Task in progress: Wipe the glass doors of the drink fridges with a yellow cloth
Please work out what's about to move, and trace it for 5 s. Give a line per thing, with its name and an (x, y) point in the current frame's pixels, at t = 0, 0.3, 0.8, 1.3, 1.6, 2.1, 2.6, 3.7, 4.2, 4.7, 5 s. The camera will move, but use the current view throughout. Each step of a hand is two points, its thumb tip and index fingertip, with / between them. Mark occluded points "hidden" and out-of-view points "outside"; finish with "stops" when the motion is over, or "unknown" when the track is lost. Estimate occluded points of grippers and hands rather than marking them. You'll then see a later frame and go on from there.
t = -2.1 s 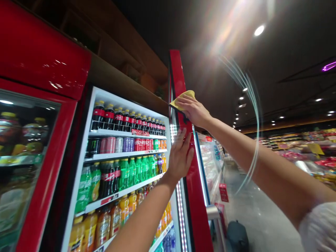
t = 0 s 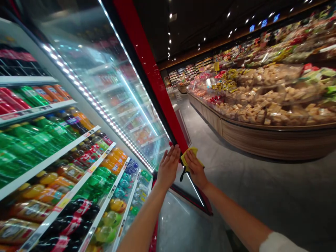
yellow cleaning cloth: (190, 157) (198, 164) (202, 167) (202, 159) (198, 134) (188, 105) (185, 103) (150, 49) outside outside outside
red-framed glass fridge door: (131, 105) (136, 106) (148, 108) (141, 103) (142, 102) (135, 106) (127, 105) (120, 90) (120, 88) (125, 85) (124, 86)
left hand: (172, 162)/(180, 149) (177, 155)/(185, 141) (188, 158)/(196, 150) (192, 152)/(199, 144) (185, 142)/(194, 130) (163, 124)/(166, 111) (161, 116)/(159, 106) (140, 77)/(137, 67) (133, 63)/(134, 57) (118, 35)/(112, 18) (117, 38)/(111, 21)
right hand: (188, 164)/(183, 156) (197, 170)/(194, 159) (200, 169)/(199, 158) (201, 162)/(199, 152) (196, 140)/(193, 131) (183, 112)/(174, 107) (183, 109)/(174, 103) (152, 50)/(146, 44) (125, 0)/outside outside outside

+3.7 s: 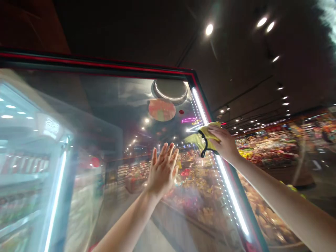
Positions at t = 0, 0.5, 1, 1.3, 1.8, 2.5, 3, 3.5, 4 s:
yellow cleaning cloth: (207, 136) (190, 105) (194, 97) (188, 105) (192, 107) (177, 104) (157, 107) (146, 108) (136, 113)
red-framed glass fridge door: (121, 189) (120, 183) (127, 178) (127, 179) (125, 182) (124, 190) (121, 195) (118, 201) (115, 207)
left hand: (174, 166)/(179, 150) (174, 146)/(175, 141) (170, 120)/(169, 110) (167, 121)/(166, 111) (159, 123)/(160, 114) (151, 129)/(154, 118) (145, 131)/(148, 120) (131, 132)/(133, 119) (112, 140)/(114, 127)
right hand: (210, 137)/(204, 131) (189, 106)/(184, 103) (186, 98)/(183, 90) (186, 108)/(182, 100) (186, 108)/(181, 104) (174, 108)/(168, 103) (157, 111)/(148, 107) (144, 115)/(136, 109) (134, 117)/(123, 115)

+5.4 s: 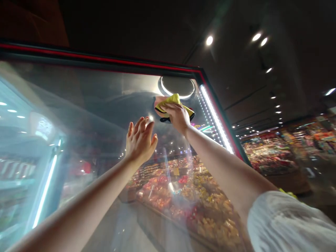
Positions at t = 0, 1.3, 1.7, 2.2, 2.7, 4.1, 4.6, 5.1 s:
yellow cleaning cloth: (173, 105) (201, 118) (189, 122) (166, 123) (151, 120) (132, 125) (115, 129) (93, 125)
red-framed glass fridge door: (129, 196) (121, 211) (118, 218) (115, 228) (125, 231) (96, 233) (80, 248) (84, 236)
left hand: (154, 134)/(156, 124) (146, 145)/(148, 131) (143, 154)/(146, 138) (135, 161)/(138, 145) (118, 170)/(121, 151) (29, 194)/(30, 168) (29, 178)/(33, 154) (15, 166)/(19, 145)
right hand: (169, 111)/(160, 106) (192, 123)/(186, 113) (177, 128)/(172, 118) (156, 131)/(147, 121) (145, 127)/(134, 118) (117, 125)/(116, 116) (104, 131)/(98, 126) (74, 131)/(65, 124)

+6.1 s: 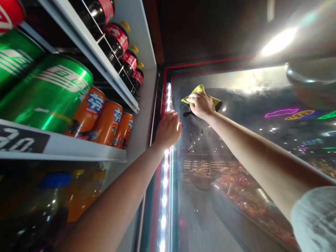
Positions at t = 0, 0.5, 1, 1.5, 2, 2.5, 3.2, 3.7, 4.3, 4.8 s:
yellow cleaning cloth: (201, 98) (187, 96) (187, 100) (236, 89) (220, 96) (190, 108) (189, 113) (202, 118) (267, 105) (227, 113)
red-framed glass fridge door: (249, 185) (240, 179) (246, 181) (252, 185) (250, 188) (254, 193) (271, 201) (286, 205) (301, 213) (294, 216)
left hand: (179, 124)/(179, 114) (177, 124)/(176, 113) (173, 123)/(173, 107) (174, 123)/(174, 109) (173, 121)/(175, 108) (171, 122)/(174, 107) (168, 131)/(172, 113) (181, 138)/(185, 120) (208, 141)/(213, 123) (189, 147)/(190, 134)
right hand: (188, 102)/(183, 101) (178, 103)/(172, 102) (179, 109)/(173, 108) (223, 89)/(217, 88) (207, 97)/(202, 94) (182, 117)/(174, 116) (179, 123)/(170, 121) (195, 124)/(185, 120) (252, 113)/(239, 107) (213, 119)/(204, 114)

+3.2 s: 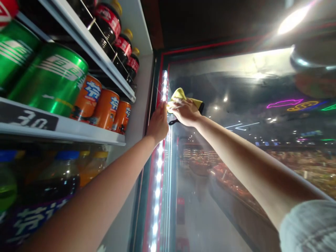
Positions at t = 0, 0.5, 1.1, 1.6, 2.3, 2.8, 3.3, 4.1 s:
yellow cleaning cloth: (184, 102) (195, 108) (257, 96) (219, 103) (182, 119) (184, 127) (197, 123) (239, 126)
red-framed glass fridge door: (247, 178) (257, 181) (267, 186) (262, 189) (251, 184) (256, 191) (275, 197) (297, 213)
left hand: (163, 119)/(167, 102) (175, 126)/(179, 110) (199, 129)/(205, 113) (182, 135)/(183, 122) (165, 140)/(165, 123) (164, 149)/(164, 132) (175, 147)/(177, 128) (201, 151)/(204, 132)
right hand: (174, 112)/(165, 110) (189, 113)/(179, 110) (243, 104)/(232, 97) (206, 109)/(198, 104) (174, 130)/(164, 132) (175, 136)/(165, 135) (188, 132)/(177, 126) (230, 133)/(215, 122)

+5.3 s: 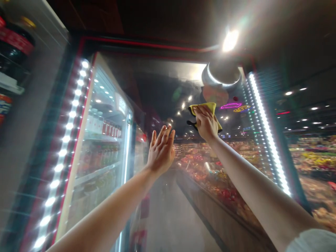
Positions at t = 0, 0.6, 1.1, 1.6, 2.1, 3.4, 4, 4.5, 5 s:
yellow cleaning cloth: (205, 114) (222, 118) (234, 122) (242, 119) (243, 117) (258, 130) (235, 129) (220, 131) (205, 132)
red-framed glass fridge door: (173, 182) (169, 176) (171, 168) (175, 165) (181, 162) (193, 161) (180, 174) (174, 179) (173, 183)
left hand: (170, 147)/(176, 131) (186, 143)/(191, 127) (198, 135)/(204, 123) (199, 135)/(202, 122) (206, 135)/(210, 121) (222, 144)/(229, 128) (204, 148)/(207, 132) (191, 152)/(192, 135) (177, 155)/(179, 136)
right hand: (198, 118)/(190, 110) (214, 122)/(208, 111) (226, 126)/(218, 114) (233, 121)/(228, 110) (234, 120)/(229, 109) (251, 135)/(244, 121) (228, 133)/(221, 123) (212, 138)/(204, 129) (196, 138)/(189, 130)

